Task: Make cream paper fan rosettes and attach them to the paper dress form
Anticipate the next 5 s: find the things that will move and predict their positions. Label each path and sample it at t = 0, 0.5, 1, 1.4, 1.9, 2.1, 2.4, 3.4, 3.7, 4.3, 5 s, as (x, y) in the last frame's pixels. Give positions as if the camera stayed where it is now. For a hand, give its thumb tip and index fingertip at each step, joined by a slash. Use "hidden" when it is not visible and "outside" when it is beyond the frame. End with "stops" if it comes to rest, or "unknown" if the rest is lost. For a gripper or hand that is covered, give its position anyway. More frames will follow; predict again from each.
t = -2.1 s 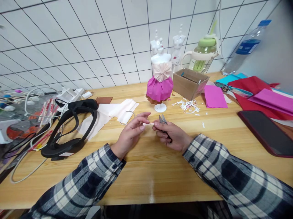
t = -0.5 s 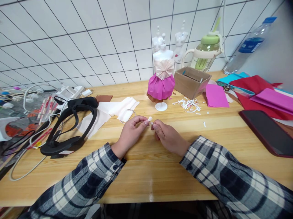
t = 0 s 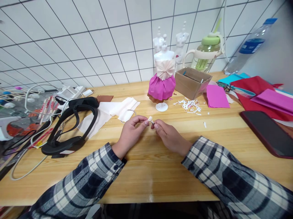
small black-handled thread snips: (153, 123) (153, 125) (153, 125) (153, 125) (161, 120) (167, 122) (170, 123) (182, 126) (182, 126) hidden hidden
small cream pleated paper circle: (150, 119) (152, 122) (152, 122) (152, 122) (150, 122) (151, 123) (151, 125) (152, 127) (152, 128) (154, 125) (155, 124)
left hand: (149, 122)/(148, 122) (152, 124)/(151, 124) (152, 124)/(151, 124) (153, 125)/(151, 125) (152, 123)/(151, 120) (153, 125)/(151, 122) (155, 127)/(152, 123) (153, 124)/(151, 125) (154, 126)/(152, 126) (152, 126)/(150, 126) (155, 130)/(151, 130)
right hand: (155, 125)/(152, 129) (154, 126)/(155, 131) (153, 125)/(156, 132) (153, 125)/(156, 132) (159, 123)/(160, 123) (160, 121)/(158, 118) (154, 126)/(153, 126) (155, 128)/(156, 129) (154, 128)/(155, 126) (155, 124)/(158, 125) (152, 130)/(156, 130)

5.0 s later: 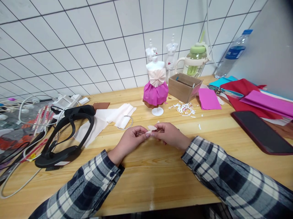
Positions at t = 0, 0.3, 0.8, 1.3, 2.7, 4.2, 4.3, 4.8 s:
small cream pleated paper circle: (152, 129) (150, 132) (153, 135) (153, 133) (151, 136) (151, 134) (152, 136) (152, 139)
right hand: (149, 135)/(153, 134) (154, 135)/(153, 135) (158, 135)/(156, 136) (158, 134)/(157, 135) (153, 134)/(152, 132) (157, 135)/(156, 137) (158, 134)/(157, 136) (155, 136)/(154, 137)

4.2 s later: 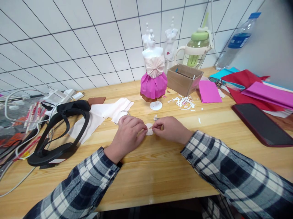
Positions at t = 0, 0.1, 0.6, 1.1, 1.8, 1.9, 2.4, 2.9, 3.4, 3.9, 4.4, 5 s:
small cream pleated paper circle: (149, 129) (150, 131) (150, 134) (150, 135) (150, 136) (150, 136) (149, 134) (148, 130) (144, 125) (146, 121) (147, 129) (148, 133)
left hand: (145, 130)/(146, 130) (145, 132)/(147, 133) (147, 134)/(147, 133) (145, 134)/(146, 135) (145, 134)/(146, 135) (145, 134)/(146, 136) (146, 132)/(147, 131) (148, 129)/(146, 129) (145, 123)/(141, 119) (142, 121)/(142, 115) (150, 130)/(148, 132) (149, 134)/(149, 135)
right hand: (155, 130)/(154, 132) (156, 129)/(155, 131) (153, 131)/(152, 132) (154, 132)/(154, 134) (152, 132)/(152, 134) (152, 132)/(152, 134) (152, 129)/(152, 132) (146, 131)/(150, 133) (146, 130)/(149, 131) (147, 126)/(150, 129) (150, 126)/(150, 124) (147, 131)/(148, 130)

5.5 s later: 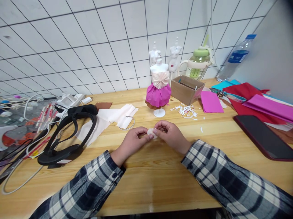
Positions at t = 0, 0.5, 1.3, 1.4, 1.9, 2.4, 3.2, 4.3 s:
left hand: (154, 136)/(152, 136) (153, 135)/(151, 136) (153, 136)/(150, 131) (153, 136)/(150, 130) (150, 137)/(151, 136) (148, 137)/(150, 137) (150, 130)/(149, 130) (151, 132)/(149, 134)
right hand: (152, 130)/(154, 131) (152, 132)/(152, 130) (153, 132)/(151, 125) (152, 134)/(151, 125) (157, 134)/(155, 130) (154, 135)/(155, 138) (155, 132)/(156, 134) (155, 129)/(153, 126)

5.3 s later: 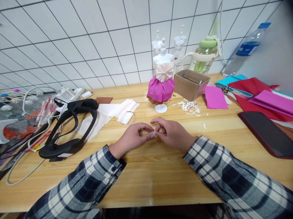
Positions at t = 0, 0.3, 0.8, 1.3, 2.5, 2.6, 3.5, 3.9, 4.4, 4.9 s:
small black-handled thread snips: hidden (164, 125) (164, 123) (167, 117) (154, 123) stops
small cream pleated paper circle: (153, 133) (152, 132) (147, 124) (146, 124) (147, 125) (147, 126) (148, 126) (148, 127) (147, 123) (147, 124)
left hand: (155, 135)/(154, 133) (154, 133)/(152, 133) (147, 124)/(147, 124) (147, 124)/(147, 123) (149, 125)/(149, 122) (148, 126)/(148, 123) (150, 126)/(150, 124) (150, 127)/(150, 124) (145, 121)/(149, 121) (150, 124)/(151, 123)
right hand: (158, 133)/(151, 124) (159, 128)/(157, 120) (164, 125)/(168, 124) (171, 119)/(168, 117) (155, 127)/(156, 132) stops

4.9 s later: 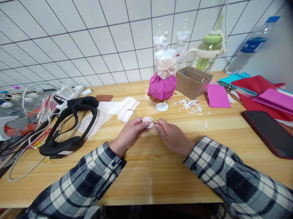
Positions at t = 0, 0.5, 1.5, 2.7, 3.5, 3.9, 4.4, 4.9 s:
left hand: (151, 123)/(151, 122) (150, 124)/(150, 122) (151, 125)/(151, 125) (151, 126)/(151, 127) (152, 126)/(151, 127) (152, 128)/(150, 129) (150, 124)/(151, 126) (151, 126)/(150, 126)

